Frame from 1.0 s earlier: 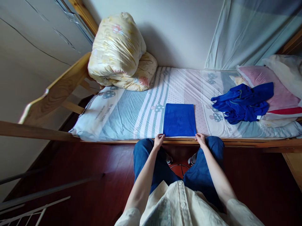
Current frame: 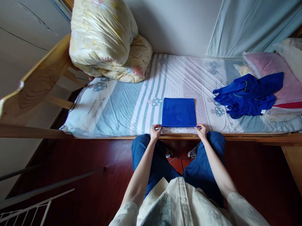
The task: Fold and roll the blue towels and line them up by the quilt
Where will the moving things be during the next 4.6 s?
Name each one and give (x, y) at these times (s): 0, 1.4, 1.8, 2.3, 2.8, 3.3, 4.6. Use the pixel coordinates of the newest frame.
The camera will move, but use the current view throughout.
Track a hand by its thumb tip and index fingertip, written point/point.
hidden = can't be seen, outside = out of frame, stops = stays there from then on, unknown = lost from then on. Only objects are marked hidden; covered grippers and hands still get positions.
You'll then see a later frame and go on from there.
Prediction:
blue towel: (179, 113) (178, 118) (179, 118) (178, 117) (179, 118) (179, 119) (178, 121)
left hand: (162, 126)/(161, 125) (161, 127)/(161, 130) (164, 130)/(165, 127) (163, 133)/(167, 127) (160, 133)/(165, 128) (162, 129)/(163, 127) (163, 130)/(163, 125)

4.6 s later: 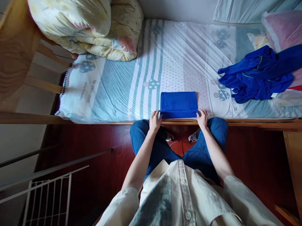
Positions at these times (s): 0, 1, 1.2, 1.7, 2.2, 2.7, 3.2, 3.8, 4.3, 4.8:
left hand: (162, 115)/(162, 110) (160, 114)/(164, 110) (161, 111)/(161, 108) (160, 111)/(160, 110) (159, 111)/(160, 110) (160, 111)/(160, 107) (164, 116)/(168, 108) (161, 116)/(165, 111) (162, 110)/(161, 108) (162, 108)/(161, 107)
right hand: (196, 112)/(196, 109) (196, 112)/(195, 109) (195, 109)/(195, 108) (195, 109)/(197, 111) (195, 108)/(196, 110) (199, 108)/(198, 106) (194, 114)/(190, 107) (197, 113)/(194, 109) (196, 108)/(196, 110) (197, 109)/(197, 111)

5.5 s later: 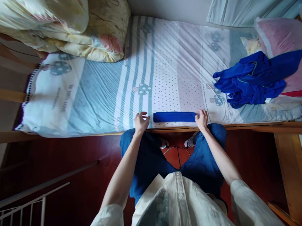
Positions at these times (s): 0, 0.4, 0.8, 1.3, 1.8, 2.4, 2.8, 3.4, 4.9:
blue towel: (175, 117) (175, 117) (176, 116) (141, 105) (70, 72) (75, 80) (77, 81) (77, 79) (95, 83)
left hand: (148, 116)/(148, 114) (151, 123)/(152, 120) (149, 123)/(151, 119) (147, 118)/(138, 108) (96, 89)/(88, 84) (87, 92)/(82, 88) (88, 92)/(83, 87) (91, 96)/(70, 82) unknown
right hand: (197, 115)/(194, 111) (171, 121)/(165, 110) (162, 119)/(159, 112) (128, 106)/(129, 96) (34, 74)/(38, 53) (45, 78)/(49, 64) (49, 81)/(54, 67) (54, 83)/(58, 58) (251, 86)/(255, 81)

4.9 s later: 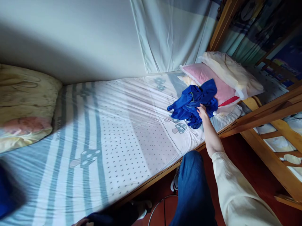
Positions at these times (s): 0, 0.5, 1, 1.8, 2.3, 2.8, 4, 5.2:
blue towel: (201, 98) (218, 85) hidden hidden outside hidden (56, 164) (119, 161)
right hand: (197, 107)/(198, 102) (232, 63)/(235, 48) outside (178, 167)/(174, 168) (216, 147)/(207, 144) (222, 139)/(215, 137) (176, 121)/(173, 121) (168, 152)/(164, 152)

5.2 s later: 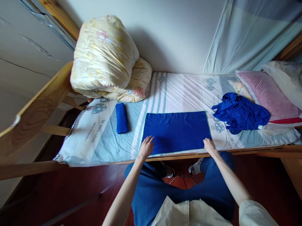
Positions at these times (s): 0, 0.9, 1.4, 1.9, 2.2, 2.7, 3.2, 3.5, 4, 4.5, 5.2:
left hand: (153, 143)/(155, 138) (163, 141)/(162, 133) (163, 140)/(162, 133) (163, 140)/(162, 132) (180, 137)/(179, 129) (151, 140)/(150, 133) (184, 132)/(185, 126) (163, 125)/(161, 120) (155, 120)/(151, 114) (154, 120)/(151, 115) (160, 134)/(157, 127)
right hand: (205, 142)/(201, 141) (192, 136)/(190, 130) (197, 134)/(198, 128) (179, 137)/(180, 130) (180, 137)/(180, 130) (178, 137)/(180, 130) (179, 138)/(179, 132) (179, 137)/(180, 130) (178, 137)/(179, 130) (186, 121)/(187, 115) (199, 129)/(200, 123)

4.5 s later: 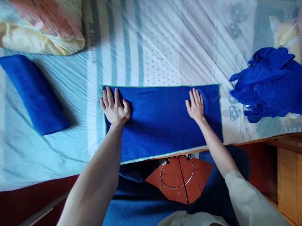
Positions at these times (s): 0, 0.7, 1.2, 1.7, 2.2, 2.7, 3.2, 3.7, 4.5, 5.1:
blue towel: (163, 121) (163, 121) (163, 121) (163, 121) (163, 121) (172, 121) (171, 124) (189, 170) hidden hidden
left hand: (127, 100)/(116, 88) (141, 126)/(134, 114) (170, 157)/(175, 146) (168, 131)/(171, 125) (173, 98)/(174, 88) (172, 87)/(173, 85) (172, 85)/(173, 84) (164, 76)/(168, 75) unknown
right hand: (186, 101)/(188, 90) (206, 116)/(208, 106) (209, 143)/(207, 135) (173, 157)/(173, 152) (174, 150)/(171, 150) (173, 148)/(171, 148) (175, 150)/(174, 153) (210, 180)/(207, 178) unknown

